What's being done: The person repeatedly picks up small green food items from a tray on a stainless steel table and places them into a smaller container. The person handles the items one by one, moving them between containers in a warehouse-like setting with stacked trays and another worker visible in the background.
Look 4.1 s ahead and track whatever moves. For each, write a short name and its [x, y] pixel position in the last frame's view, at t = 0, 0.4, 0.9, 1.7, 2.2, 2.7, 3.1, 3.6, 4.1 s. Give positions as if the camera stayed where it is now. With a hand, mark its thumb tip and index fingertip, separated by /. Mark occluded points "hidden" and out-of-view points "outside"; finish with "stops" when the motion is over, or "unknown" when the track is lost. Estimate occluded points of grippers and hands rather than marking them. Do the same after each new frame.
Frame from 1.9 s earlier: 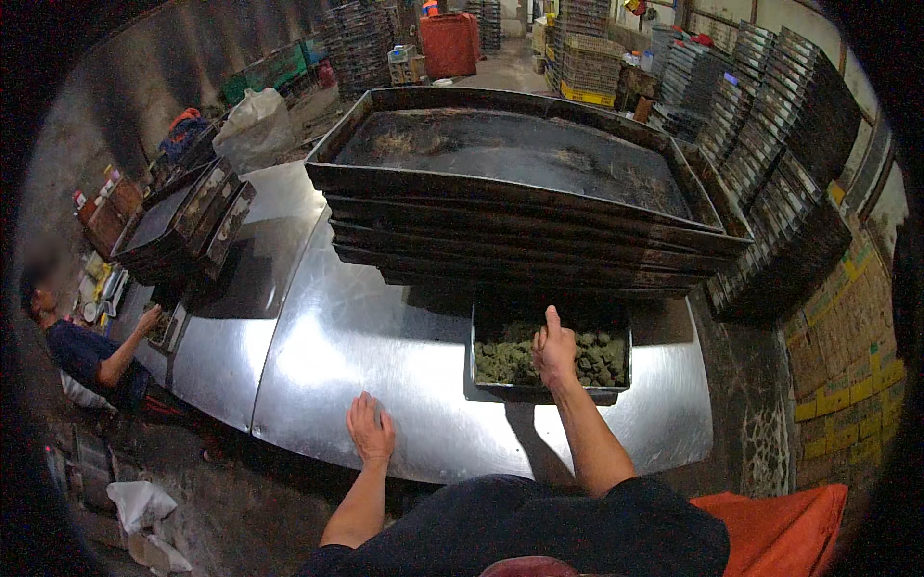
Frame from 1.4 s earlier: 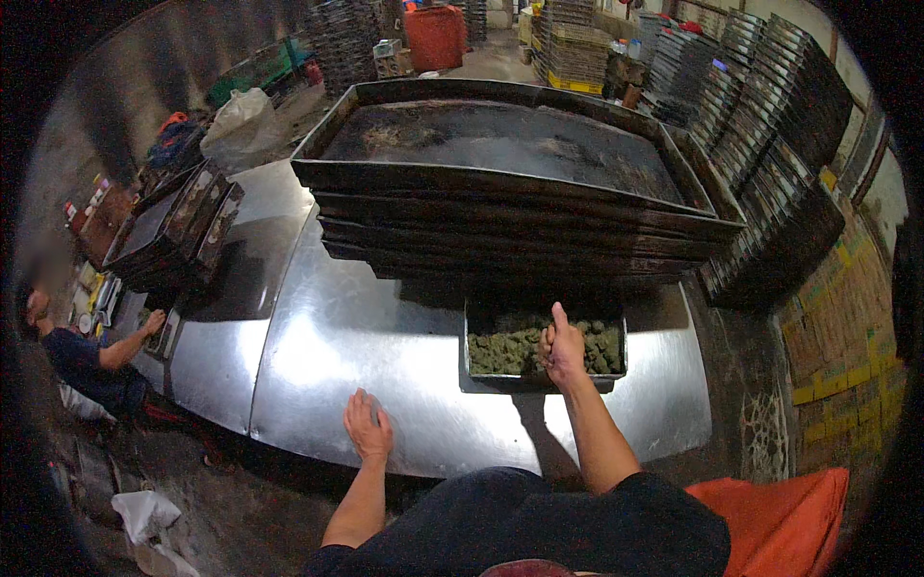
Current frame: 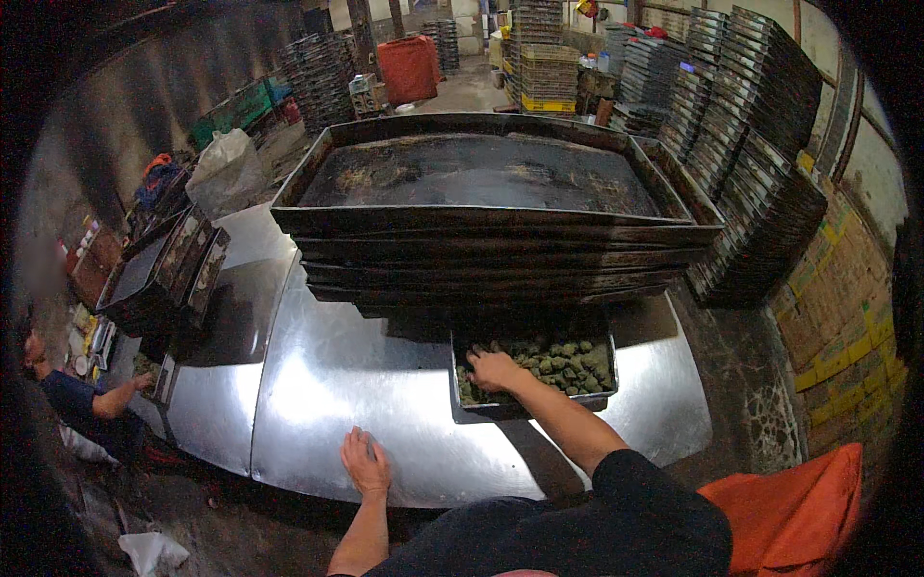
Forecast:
handful of green dough: hidden hidden hidden [488, 369] [490, 369] [484, 354] [503, 347] [505, 335] [496, 350]
right hand: [471, 378]/[470, 356] [490, 383]/[466, 369] [474, 369]/[470, 364] [475, 386]/[475, 354] [494, 397]/[492, 365] [487, 372]/[488, 341] [497, 335]/[507, 334] [483, 325]/[498, 342] [498, 334]/[497, 335]

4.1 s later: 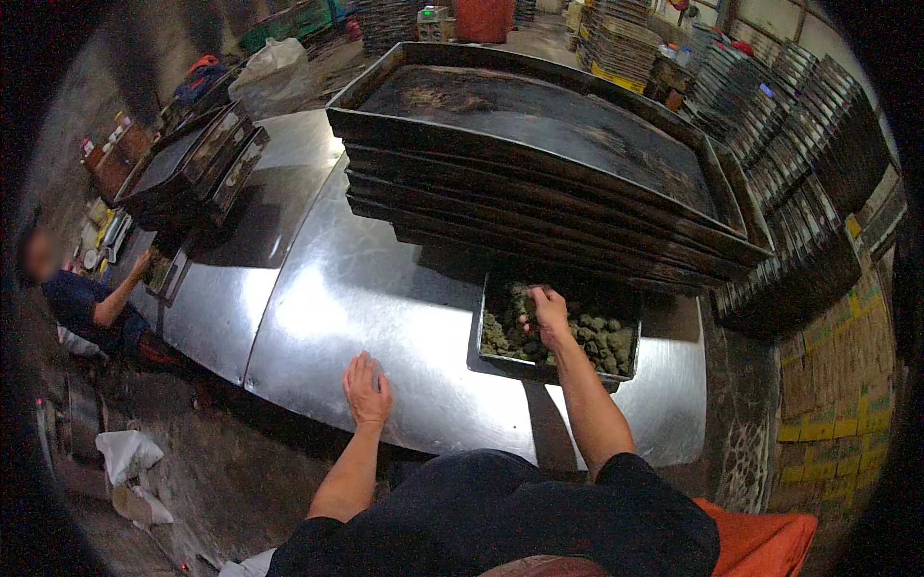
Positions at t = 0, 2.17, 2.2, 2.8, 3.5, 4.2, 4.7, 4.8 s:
handful of green dough: [525, 304] [542, 312] [543, 312] [526, 305] [536, 297] [534, 306] stops
right hand: [531, 289]/[529, 289] [547, 272]/[542, 301] [548, 272]/[541, 298] [526, 297]/[522, 285] [534, 284]/[532, 296] [528, 290]/[535, 294] [529, 290]/[527, 296] [534, 295]/[531, 294]

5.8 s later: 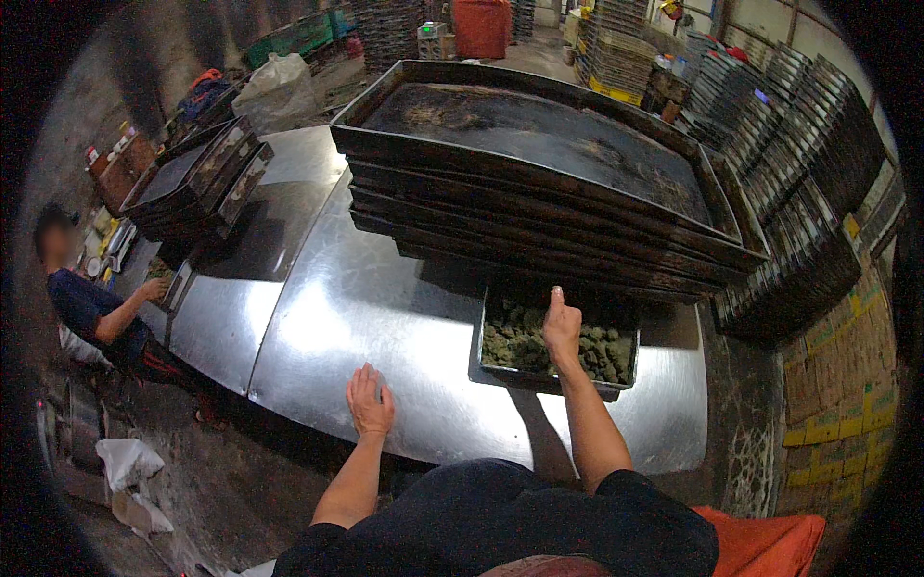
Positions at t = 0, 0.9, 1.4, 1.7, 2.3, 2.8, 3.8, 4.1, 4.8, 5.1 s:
right hand: [551, 290]/[550, 322] [561, 296]/[545, 312] [555, 291]/[541, 309] [574, 293]/[554, 319] [545, 305]/[544, 299] [560, 294]/[546, 326] [597, 336]/[613, 316] [493, 322]/[500, 299] [501, 344]/[497, 326] [504, 334]/[508, 336]

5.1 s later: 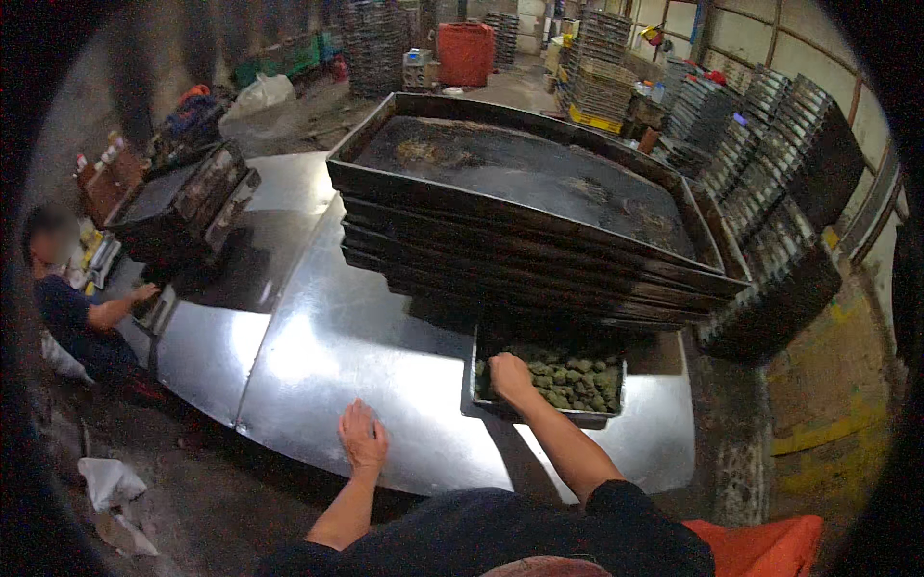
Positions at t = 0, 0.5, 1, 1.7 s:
clump of green dough: [495, 374] [542, 355] [538, 373] [540, 357]
right hand: [495, 369]/[498, 371] [553, 343]/[547, 348] [542, 350]/[538, 357] [548, 343]/[536, 345]

